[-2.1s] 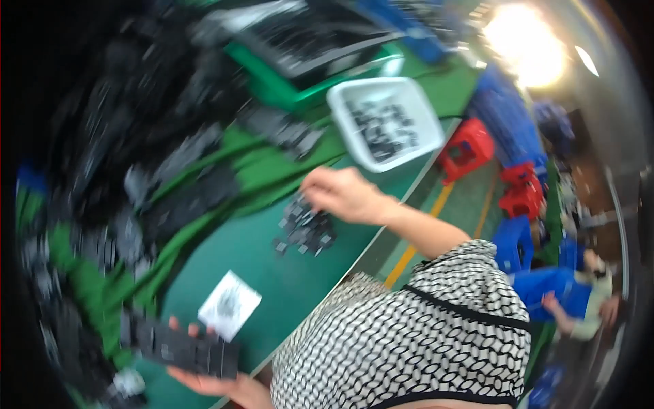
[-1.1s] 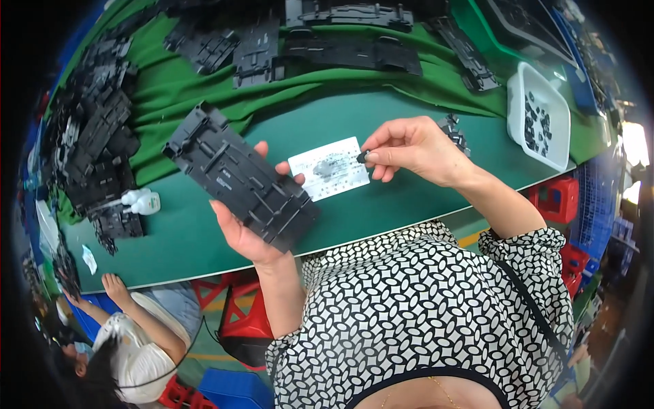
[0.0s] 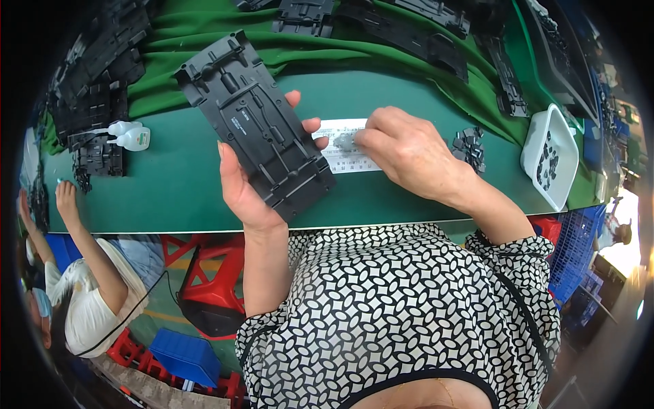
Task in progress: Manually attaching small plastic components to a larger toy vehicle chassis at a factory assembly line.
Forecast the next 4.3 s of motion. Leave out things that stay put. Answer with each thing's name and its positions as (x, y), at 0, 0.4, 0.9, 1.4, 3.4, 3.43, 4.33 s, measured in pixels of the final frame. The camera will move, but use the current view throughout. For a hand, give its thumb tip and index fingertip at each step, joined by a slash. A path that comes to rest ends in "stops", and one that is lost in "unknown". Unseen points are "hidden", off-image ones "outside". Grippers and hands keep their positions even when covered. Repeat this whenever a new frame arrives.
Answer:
black toy car chassis: (255, 125) (254, 125) (254, 124) (253, 125) (227, 213) (226, 218) (188, 198)
small black plastic tab: (355, 139) (358, 144) (360, 146) (363, 140) (335, 186) (334, 188) hidden
left hand: (214, 146)/(261, 91) (208, 147)/(265, 94) (209, 145)/(263, 93) (205, 149)/(260, 92) (207, 281)/(275, 147) (207, 284)/(277, 150) (163, 261)/(176, 144)
right hand: (371, 151)/(371, 144) (373, 149)/(372, 143) (383, 158)/(378, 149) (385, 148)/(380, 142) (346, 193)/(341, 215) (346, 194)/(341, 217) (370, 326)/(383, 297)

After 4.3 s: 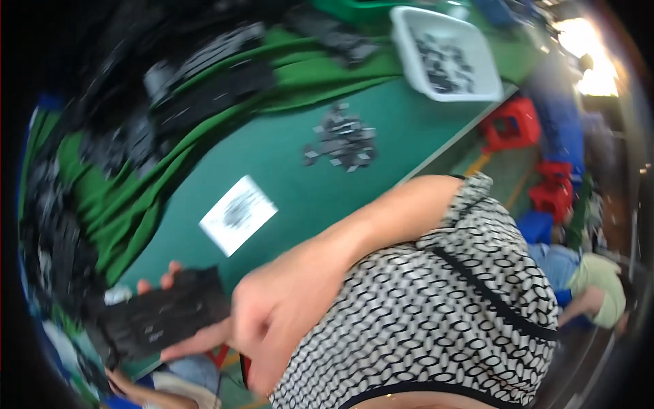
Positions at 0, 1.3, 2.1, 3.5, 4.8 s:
black toy car chassis: (158, 316) (164, 282) (166, 266) (159, 260) (156, 259)
small black plastic tab: hidden hidden (311, 151) (263, 182) (247, 202)
left hand: (162, 358)/(136, 288) (163, 327)/(157, 253) (162, 315)/(149, 248) (160, 303)/(154, 240) (157, 301)/(154, 234)
right hand: (269, 360)/(292, 329) (311, 170)/(298, 165) (326, 150)/(317, 144) (267, 177)/(268, 177) (259, 195)/(253, 191)

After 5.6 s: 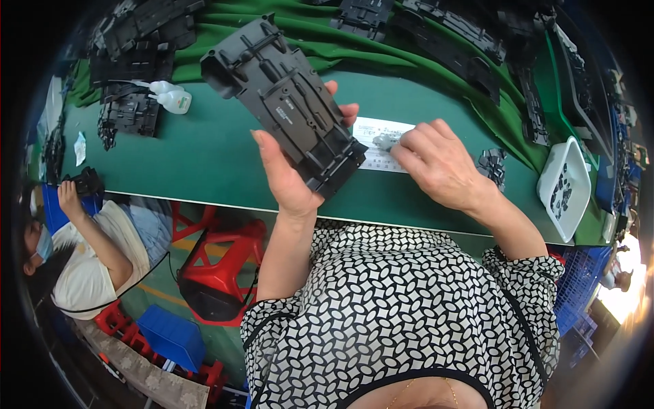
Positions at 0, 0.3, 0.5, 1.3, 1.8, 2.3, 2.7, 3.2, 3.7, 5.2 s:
black toy car chassis: (287, 104) (289, 102) (292, 102) (297, 100) (295, 103) (281, 119) (290, 123) (286, 124) (281, 126) (268, 119)
small black plastic tab: (361, 149) (361, 145) (362, 146) (361, 148) (360, 148) (364, 147) (373, 153) (370, 151) (367, 149) (348, 138)
small black plastic tab: (390, 146) (375, 177) (341, 189) (334, 187) (327, 188) (340, 198) (338, 203) (341, 203) (337, 200) (397, 146)
left hand: (242, 136)/(306, 82) (249, 131)/(313, 80) (258, 129)/(321, 80) (262, 129)/(326, 84) (259, 140)/(320, 85) (273, 180)/(301, 90) (286, 194)/(307, 94) unknown
right hand: (410, 164)/(406, 154) (395, 182)/(389, 175) (370, 199)/(357, 188) (363, 201)/(352, 191) (356, 202)/(344, 193) (353, 198)/(348, 214) (350, 203)/(349, 219) (352, 205)/(352, 221) (349, 202)/(347, 217) (407, 152)/(413, 149)

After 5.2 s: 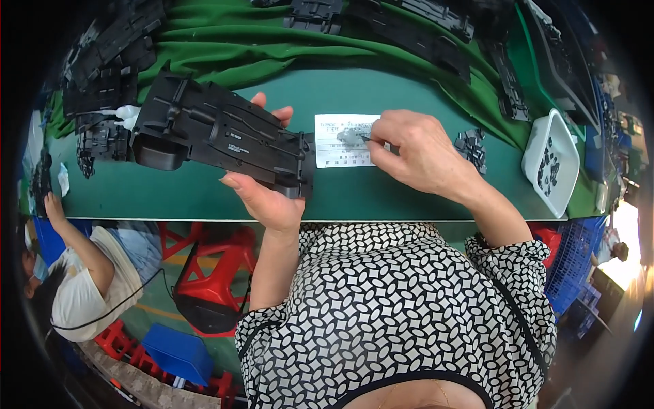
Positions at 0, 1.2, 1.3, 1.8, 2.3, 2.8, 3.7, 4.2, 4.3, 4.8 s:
black toy car chassis: (225, 131) (226, 134) (226, 136) (237, 131) (245, 126) (247, 128) (262, 130) (253, 133) (252, 132) (238, 150)
small black plastic tab: (309, 138) (317, 137) (317, 137) (329, 133) (335, 132) (336, 134) (343, 139) (339, 136) (340, 136) (343, 162)
small black plastic tab: (366, 139) (369, 154) (369, 154) (366, 153) (331, 188) (330, 191) (325, 198) (324, 195) (325, 196) (311, 216)
left hand: (212, 182)/(233, 105) (214, 178)/(239, 100) (212, 180)/(239, 102) (217, 178)/(246, 95) (228, 181)/(247, 94) (238, 185)/(250, 92) (262, 204)/(270, 96) (242, 199)/(261, 96) (241, 199)/(260, 96) (196, 227)/(239, 110)
right hand: (377, 144)/(384, 141) (380, 155)/(384, 168) (381, 153)/(384, 169) (379, 160)/(382, 169) (341, 191)/(345, 205) (339, 193)/(343, 207) (337, 197)/(343, 209) (337, 195)/(339, 208) (336, 197)/(338, 208) (358, 165)/(355, 184)

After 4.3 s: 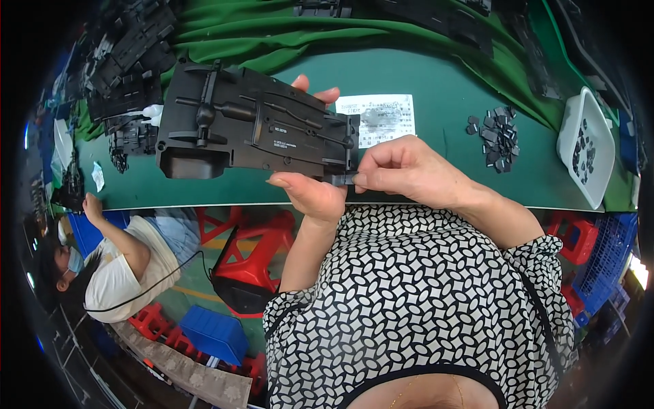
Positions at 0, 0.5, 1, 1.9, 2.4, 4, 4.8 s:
black toy car chassis: (261, 124) (254, 141) (255, 153) (243, 142) (100, 56) (129, 46) (129, 46)
black toy car chassis: (433, 19) (433, 19) (433, 19) (433, 19) (433, 19) outside (306, 109)
small black plastic tab: (355, 120) (363, 145) (359, 146) (355, 145) hidden hidden hidden
small black plastic tab: (347, 179) (332, 199) (339, 205) hidden hidden hidden hidden
left hand: (257, 186)/(275, 87) (222, 213)/(256, 102) (223, 239)/(273, 107) (216, 214)/(248, 104) (118, 64)/(90, 58) (337, 85)/(347, 63) (235, 124)/(310, 44)
right hand: (359, 180)/(362, 191) (379, 147)/(378, 167) (373, 153)/(370, 169) (372, 149)/(370, 165) (453, 140)/(449, 154) (493, 45)/(486, 53) (411, 139)/(398, 155)

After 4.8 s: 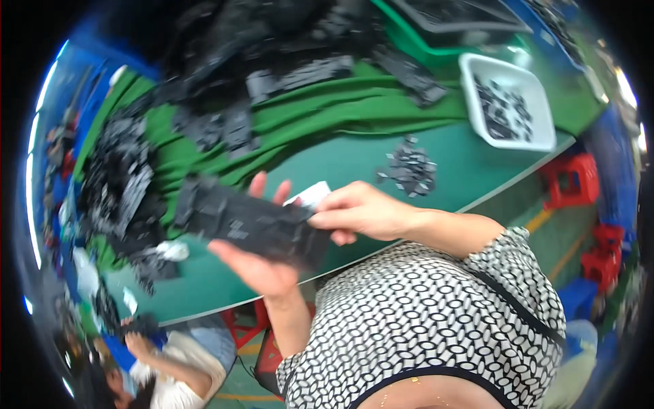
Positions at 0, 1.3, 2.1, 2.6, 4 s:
black toy car chassis: (253, 223) (246, 259) (256, 249) stops
small black plastic tab: hidden (405, 153) (311, 211) (314, 208) (327, 207)
left hand: (209, 246)/(236, 185) (213, 280)/(234, 226) (226, 277)/(240, 226) stops
right hand: (318, 215)/(321, 229) (411, 153)/(408, 152) (334, 214)/(315, 209) (320, 204)/(320, 198) (330, 201)/(336, 202)

